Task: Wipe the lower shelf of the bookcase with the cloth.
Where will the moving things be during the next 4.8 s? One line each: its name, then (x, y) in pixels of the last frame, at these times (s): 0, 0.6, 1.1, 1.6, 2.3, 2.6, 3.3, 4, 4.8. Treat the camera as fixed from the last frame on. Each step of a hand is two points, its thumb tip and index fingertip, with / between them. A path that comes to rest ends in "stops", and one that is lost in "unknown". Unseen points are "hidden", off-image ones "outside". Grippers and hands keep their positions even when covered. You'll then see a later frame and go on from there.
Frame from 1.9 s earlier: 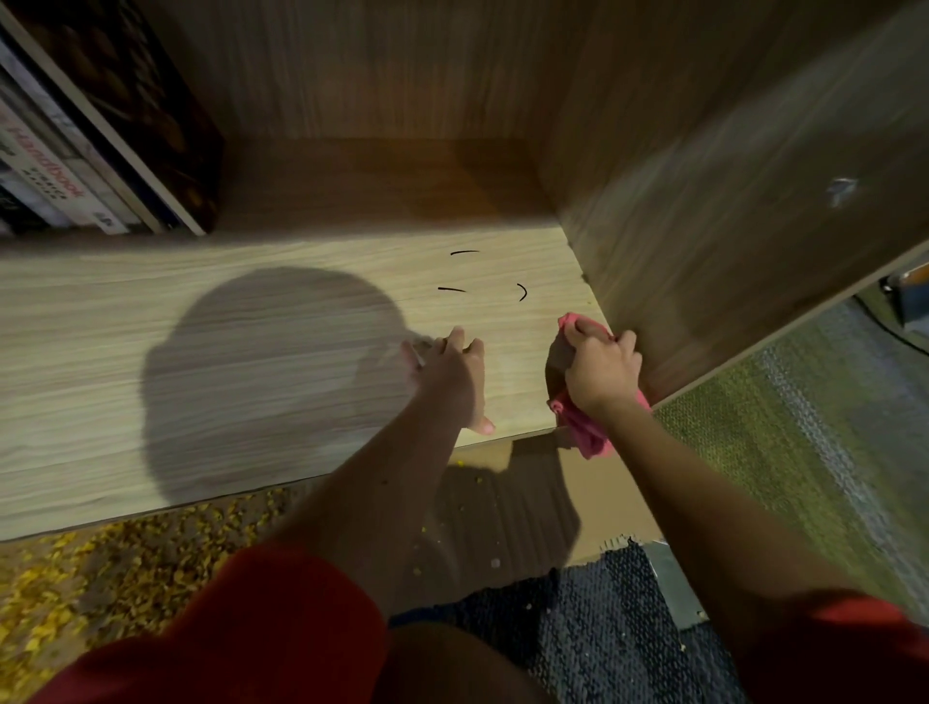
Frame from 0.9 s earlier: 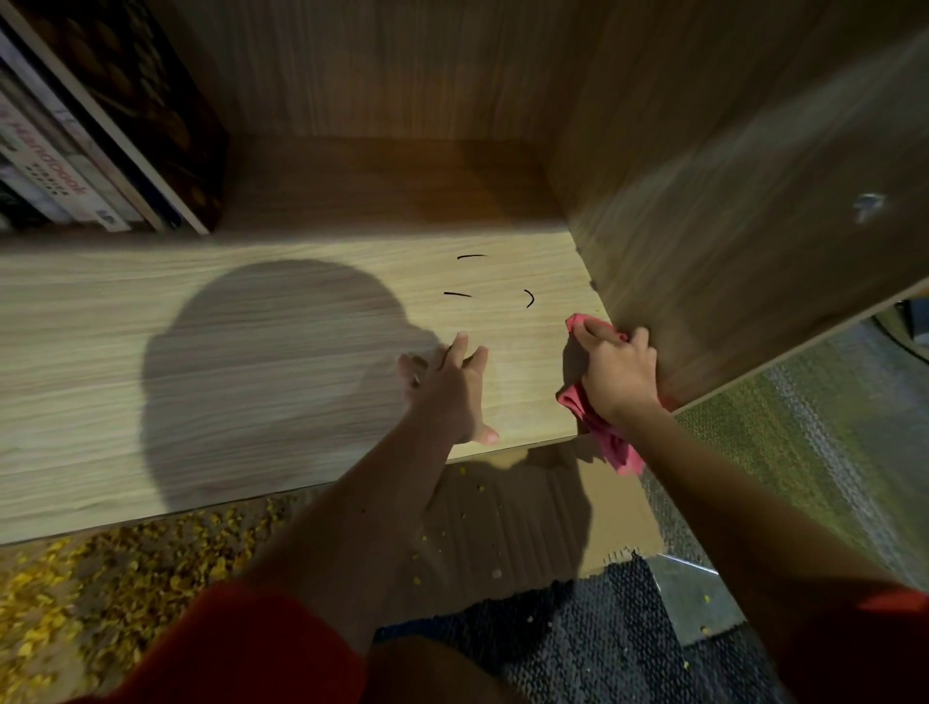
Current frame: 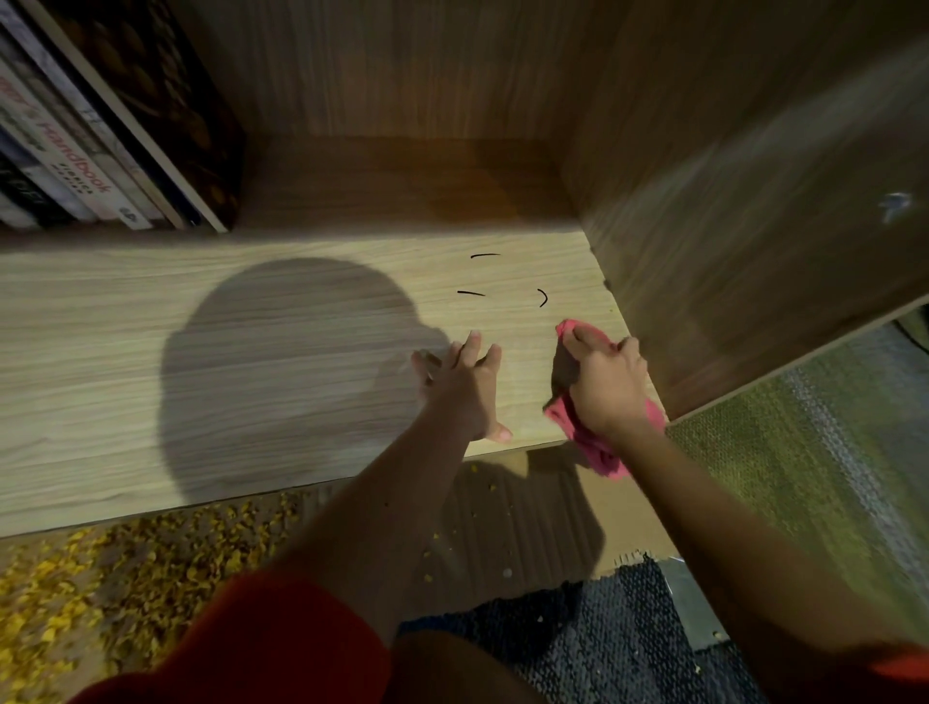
pink cloth: (592, 402) (591, 396) (586, 395) (498, 473) (560, 417) (569, 392) (570, 346) (568, 385) (584, 354)
left hand: (506, 433)/(496, 337) (505, 431)/(494, 336) (508, 430)/(494, 335) (435, 383)/(462, 353) (471, 382)/(472, 333) (521, 375)/(509, 309) (521, 400)/(504, 309) (501, 415)/(465, 316) (498, 411)/(468, 320)
right hand: (582, 373)/(567, 327) (586, 364)/(567, 313) (575, 358)/(566, 304) (506, 456)/(458, 417) (568, 373)/(564, 333) (567, 341)/(576, 300) (567, 301)/(548, 268) (555, 339)/(540, 298) (588, 306)/(562, 262)

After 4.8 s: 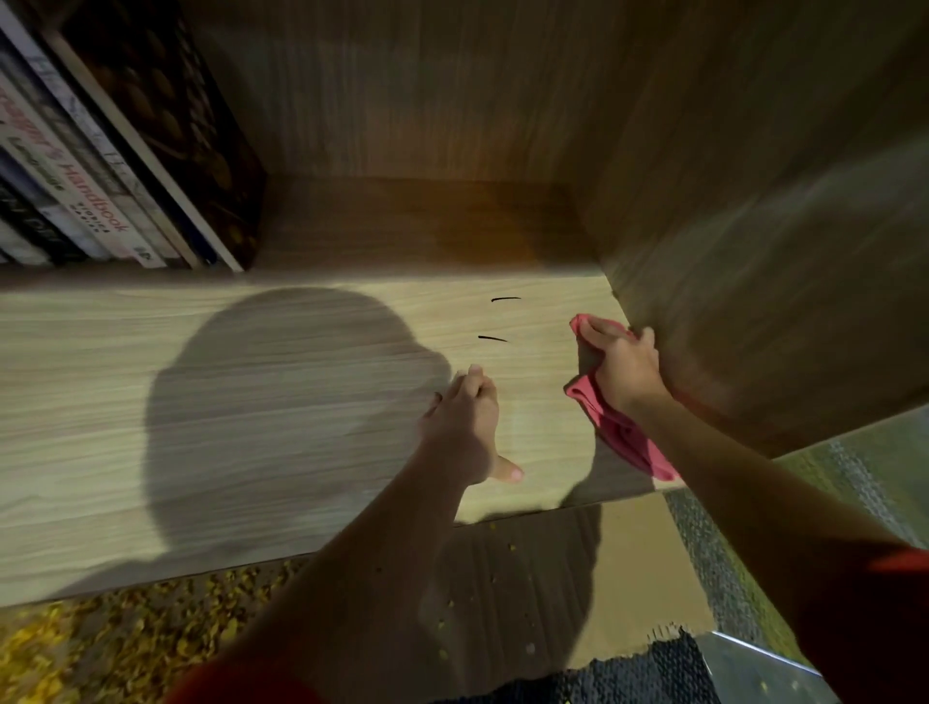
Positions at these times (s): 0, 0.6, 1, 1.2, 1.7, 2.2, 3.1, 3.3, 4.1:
pink cloth: (610, 404) (499, 540) (503, 488) (550, 460) (508, 413) (509, 420) (513, 396) (520, 415) (517, 369)
left hand: (522, 467)/(490, 367) (425, 449)/(452, 425) (410, 447)/(429, 435) (453, 430)/(439, 382) (465, 446)/(436, 350) (463, 449)/(436, 344) (463, 447)/(433, 333) stops
right hand: (613, 353)/(586, 307) (494, 517)/(457, 488) (493, 441)/(457, 408) (563, 398)/(549, 364) (506, 362)/(477, 327) (500, 373)/(465, 335) (485, 370)/(475, 317) (505, 374)/(474, 328) (496, 334)/(478, 292)

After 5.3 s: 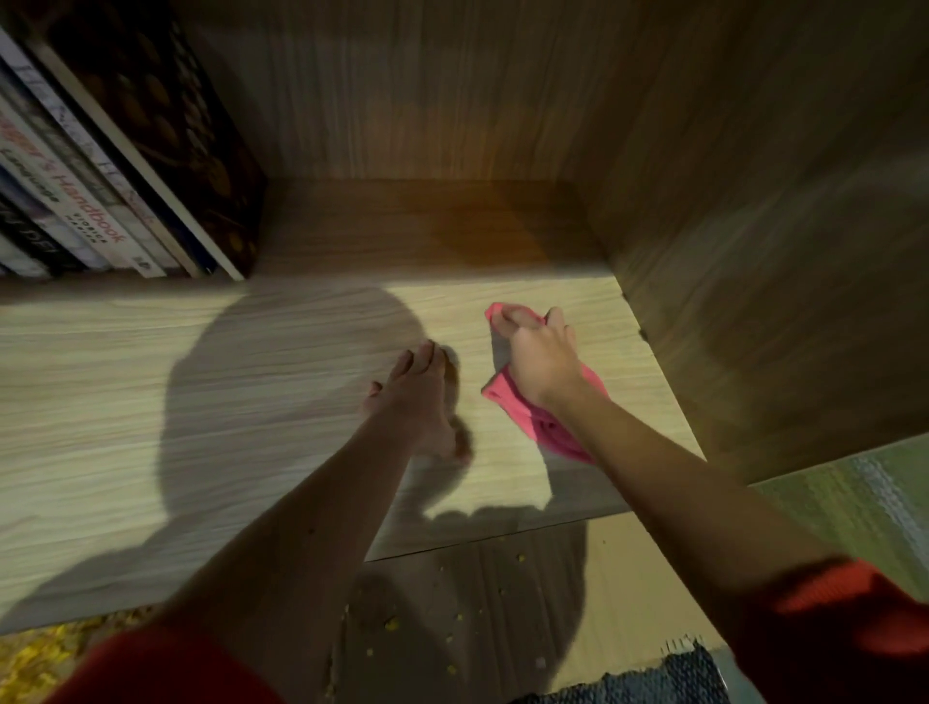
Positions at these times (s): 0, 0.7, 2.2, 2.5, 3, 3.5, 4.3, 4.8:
pink cloth: (534, 389) (524, 462) (596, 386) (541, 339) (359, 330) (256, 482) (249, 628) (306, 549)
left hand: (465, 451)/(438, 337) (408, 439)/(414, 403) (373, 429)/(319, 347) (349, 451)/(322, 373) (346, 450)/(304, 368) (132, 511)/(159, 469) (140, 625)/(198, 560) (278, 580)/(269, 575)
right hand: (515, 345)/(496, 313) (496, 432)/(441, 387) (601, 348)/(639, 324) (533, 299)/(571, 273) (333, 304)/(330, 259) (252, 479)/(210, 452) (246, 592)/(183, 557) (291, 536)/(307, 461)

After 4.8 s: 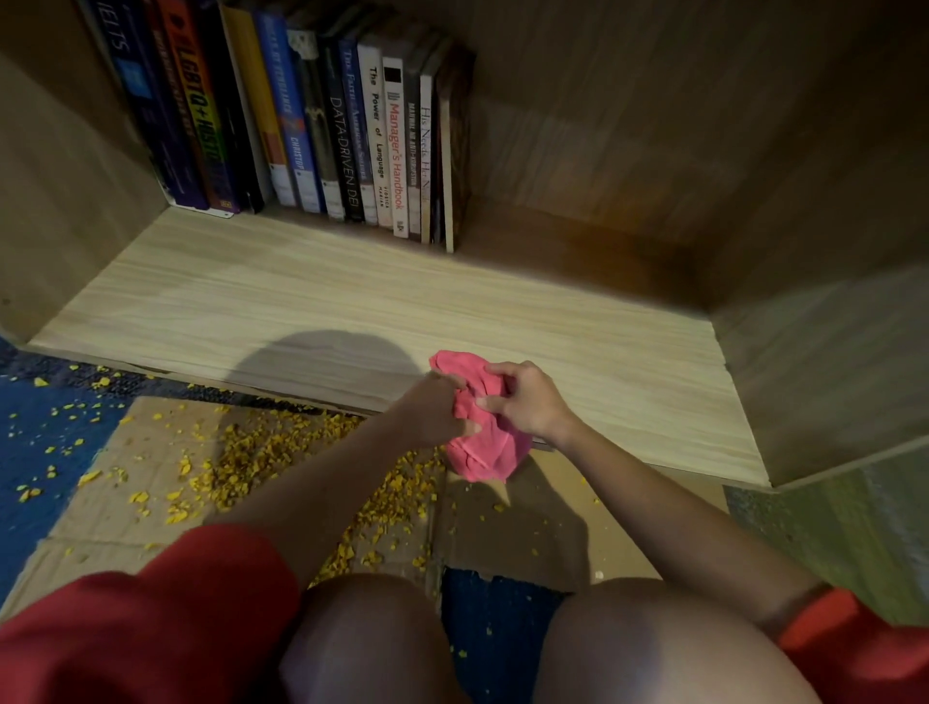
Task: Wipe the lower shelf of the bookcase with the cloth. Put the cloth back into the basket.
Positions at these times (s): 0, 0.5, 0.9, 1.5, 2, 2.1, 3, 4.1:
pink cloth: (480, 417) (475, 394) (475, 399) (449, 397) hidden hidden hidden hidden
left hand: (465, 425)/(458, 422) (435, 364)/(428, 350) (460, 376)/(450, 383) (414, 364)/(416, 385) unknown
right hand: (474, 405)/(485, 368) (488, 368)/(502, 349) (483, 385)/(477, 368) (472, 396)/(458, 369) unknown

